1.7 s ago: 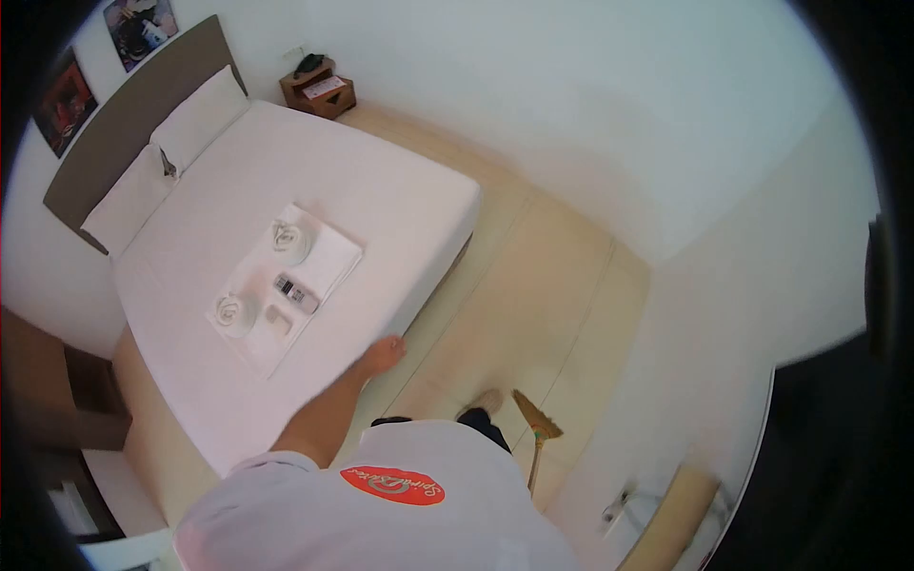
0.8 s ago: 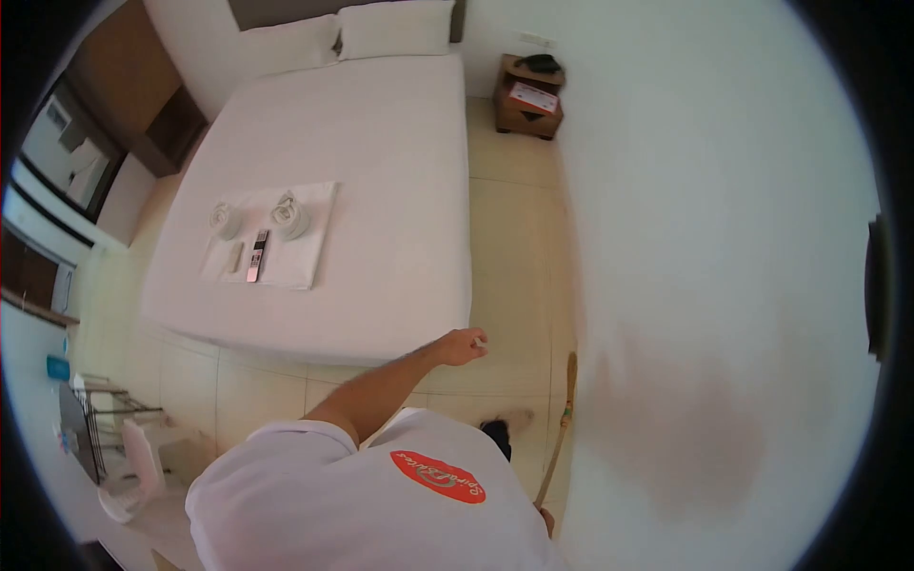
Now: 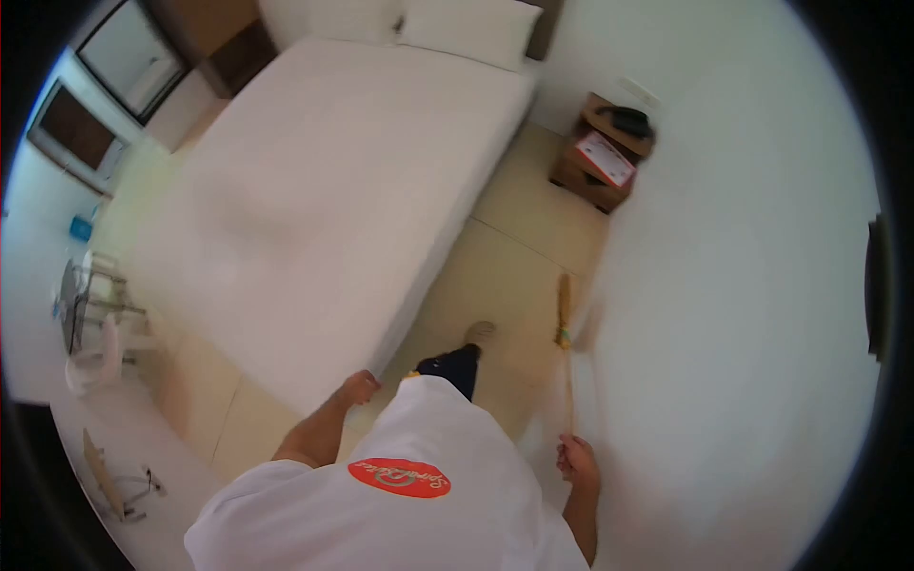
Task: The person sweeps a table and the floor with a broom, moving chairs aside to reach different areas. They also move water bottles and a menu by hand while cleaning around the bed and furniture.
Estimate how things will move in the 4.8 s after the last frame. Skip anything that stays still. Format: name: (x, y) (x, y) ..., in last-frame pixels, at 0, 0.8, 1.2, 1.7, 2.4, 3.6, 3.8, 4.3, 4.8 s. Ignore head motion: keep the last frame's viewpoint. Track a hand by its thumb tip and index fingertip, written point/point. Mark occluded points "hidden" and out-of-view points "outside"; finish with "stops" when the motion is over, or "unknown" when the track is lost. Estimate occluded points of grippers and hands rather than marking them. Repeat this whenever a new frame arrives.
straw broom with wooden handle: (567, 357) (637, 230) (621, 220) (612, 184) (604, 136) (506, 114) (508, 115) (533, 89) (550, 111)
red-bordered menu: (604, 158) (604, 158) (604, 158) (603, 162) (510, 53) (334, 197) (335, 201) (343, 177) (346, 181)
left hand: (380, 383)/(373, 383) (580, 157)/(569, 154) (587, 149)/(576, 146) (583, 147)/(576, 147) (497, 52)/(477, 52) (317, 222)/(315, 230) (328, 226)/(323, 235) (374, 190)/(353, 187) (482, 151)/(469, 151)
right hand: (563, 437)/(560, 444) (654, 273)/(653, 282) (643, 223)/(641, 231) (638, 171)/(636, 177) (621, 139)/(621, 145) (553, 102)/(558, 106) (553, 107)/(558, 111) (559, 100)/(562, 105) (590, 118)/(591, 123)

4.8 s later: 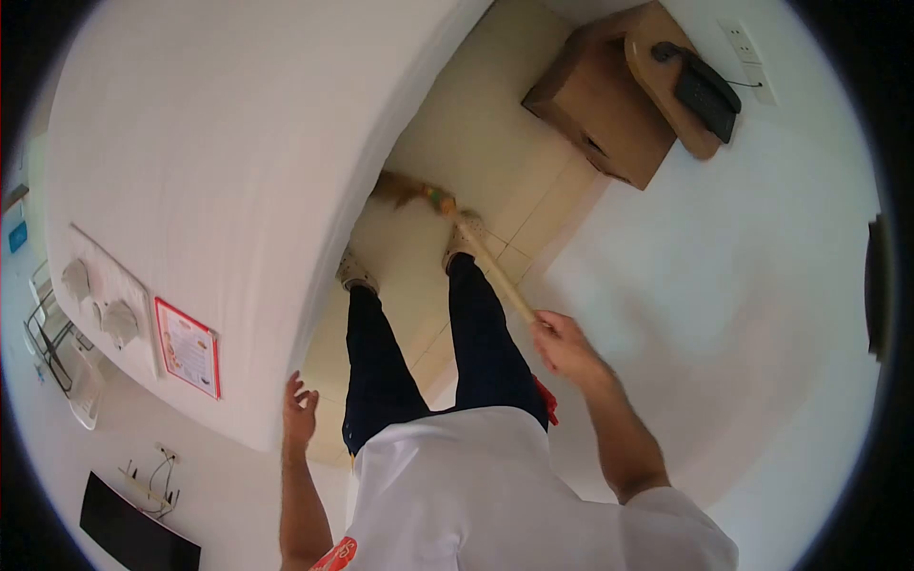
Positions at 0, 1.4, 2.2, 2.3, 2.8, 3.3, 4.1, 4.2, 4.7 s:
straw broom with wooden handle: (461, 226) (433, 287) (384, 327) (390, 332) (406, 222) (373, 319) (378, 348) (342, 378) (340, 439)
left hand: (310, 394)/(294, 376) (312, 448)/(307, 438) (363, 473)/(354, 463) (378, 476)/(369, 467) (412, 501)/(402, 493) (414, 488)/(408, 480) (441, 466)/(440, 459) (431, 471)/(430, 464) (459, 567)/outside
right hand: (533, 318)/(530, 325) (460, 350)/(460, 354) (439, 361)/(439, 363) (473, 367)/(470, 366) (450, 267)/(453, 263) (439, 366)/(436, 364) (404, 359)/(404, 365) (352, 376)/(351, 381) (357, 436)/(360, 435)

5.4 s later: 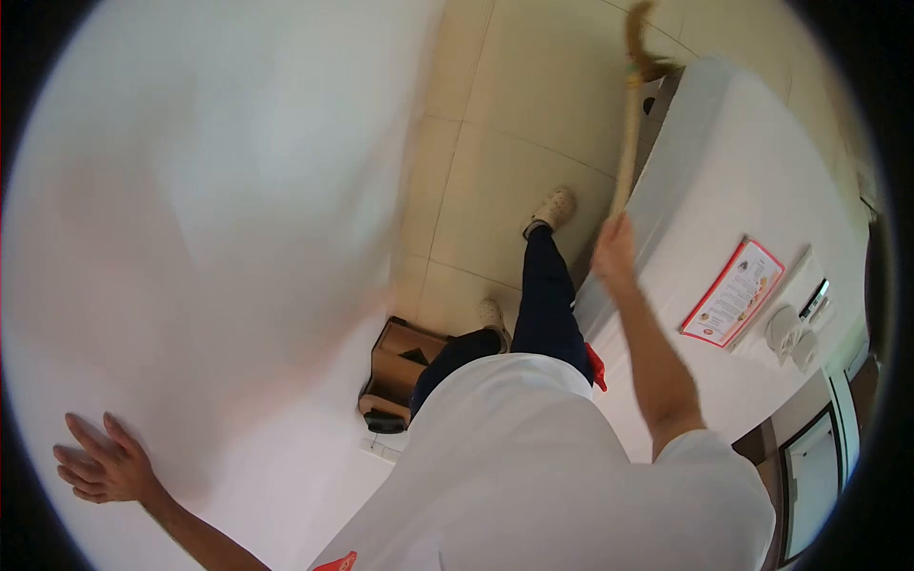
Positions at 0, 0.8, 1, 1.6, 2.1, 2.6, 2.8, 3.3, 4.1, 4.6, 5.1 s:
straw broom with wooden handle: (633, 107) (511, 156) (487, 266) (524, 183) (459, 93) outside outside hidden hidden hidden hidden
left hand: (106, 417)/(68, 415) (104, 418)/(66, 414) (98, 408)/(64, 407) (99, 417)/(62, 411) (86, 400)/(46, 401) unknown
right hand: (604, 227)/(608, 225) (548, 277)/(545, 283) (526, 298)/(531, 299) (576, 246)/(570, 250) (507, 170)/(500, 171) (637, 19)/(641, 23) outside unknown

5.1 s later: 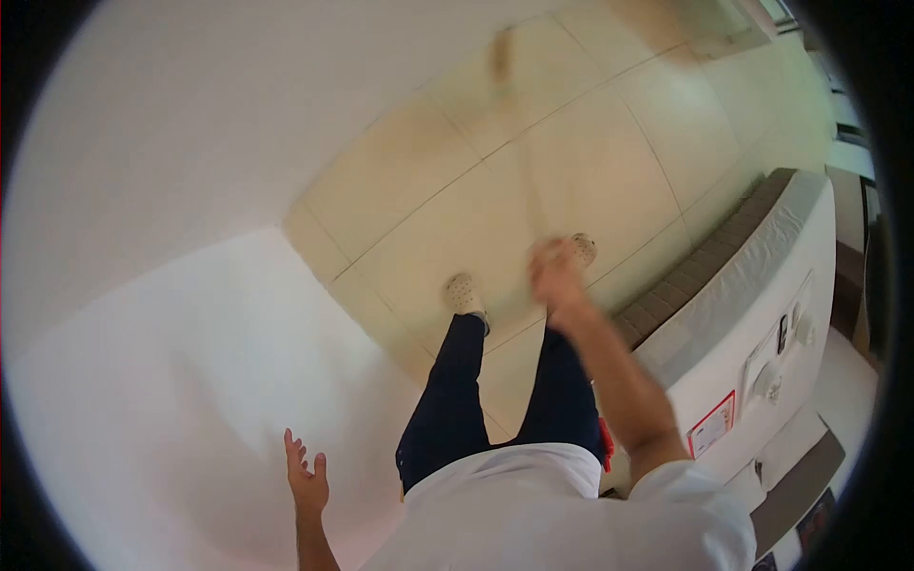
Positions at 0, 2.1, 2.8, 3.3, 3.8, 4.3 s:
straw broom with wooden handle: (513, 121) (765, 188) (667, 305) (804, 120) (771, 177) (789, 79)
left hand: (318, 458)/(285, 433) (713, 17)/(686, 4) (692, 10)/(669, 6) outside (735, 33)/(704, 18) (802, 123)/(774, 98)
right hand: (537, 243)/(538, 242) (756, 175)/(758, 183) (664, 316)/(664, 318) (797, 156)/(792, 159) (772, 185)/(773, 186) (821, 156)/(818, 158)

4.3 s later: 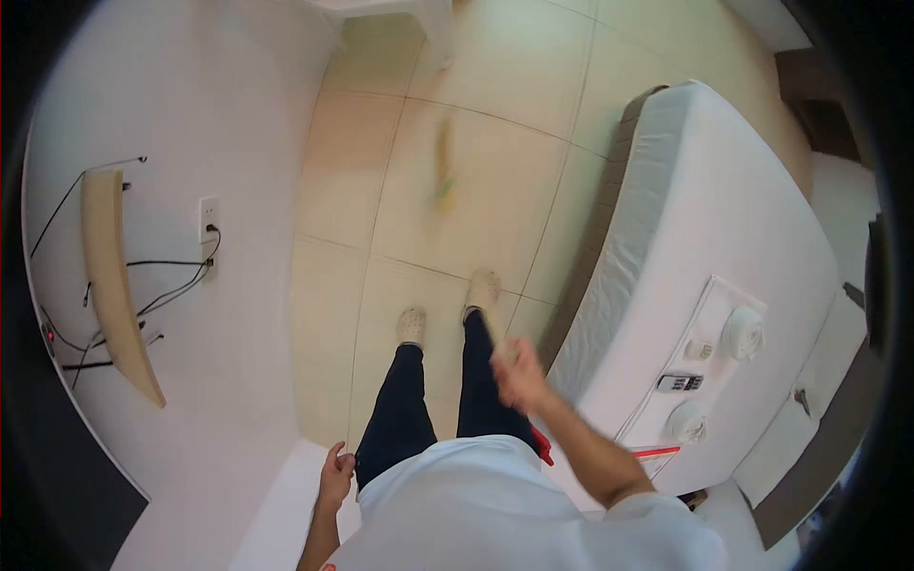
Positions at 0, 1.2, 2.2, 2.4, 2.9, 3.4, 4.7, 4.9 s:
straw broom with wooden handle: (451, 221) (415, 99) (291, 159) (385, 149) outside outside outside (429, 18)
white plastic chair: (393, 9) (393, 9) (393, 9) (393, 9) (393, 9) (393, 9) (281, 83) (267, 132)
left hand: (355, 461)/(344, 445) (302, 404)/(297, 392) (314, 384)/(314, 376) (305, 370)/(303, 366) (265, 97)/(255, 107) outside (143, 145)/(150, 163) (151, 185)/(156, 204)
right hand: (495, 359)/(502, 351) (442, 181)/(450, 169) (325, 246)/(337, 233) (452, 170)/(451, 171) (538, 58)/(546, 62) (633, 33)/(645, 40) outside (487, 24)/(489, 27)

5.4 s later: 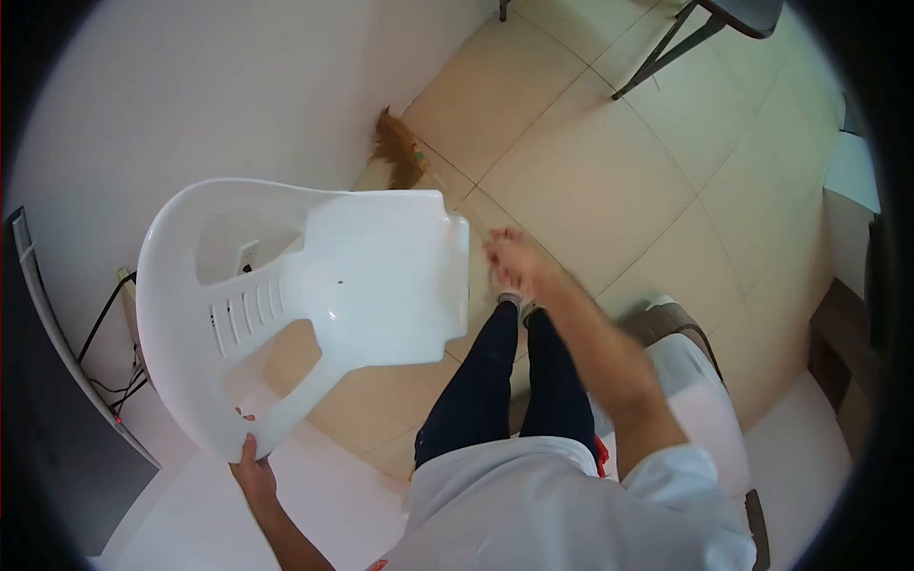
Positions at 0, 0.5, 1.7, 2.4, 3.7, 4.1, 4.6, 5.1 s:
straw broom with wooden handle: (436, 178) (528, 103) (557, 416) (501, 315) (398, 284) (350, 294) (324, 285) (341, 313)
white plastic chair: (317, 293) (316, 289) (334, 261) (315, 274) (322, 272) (312, 279) stops
left hand: (250, 437)/(236, 416) (255, 438)/(238, 415) (222, 380)/(214, 361) (205, 356)/(193, 343) (209, 362)/(200, 348) (212, 372)/(204, 361) stops
right hand: (486, 245)/(491, 235) (533, 213)/(548, 203) (539, 520)/(551, 510) (498, 322)/(489, 331) (462, 353)/(463, 367) (365, 356)/(369, 354) (318, 326)/(328, 324) (356, 366)/(355, 370)

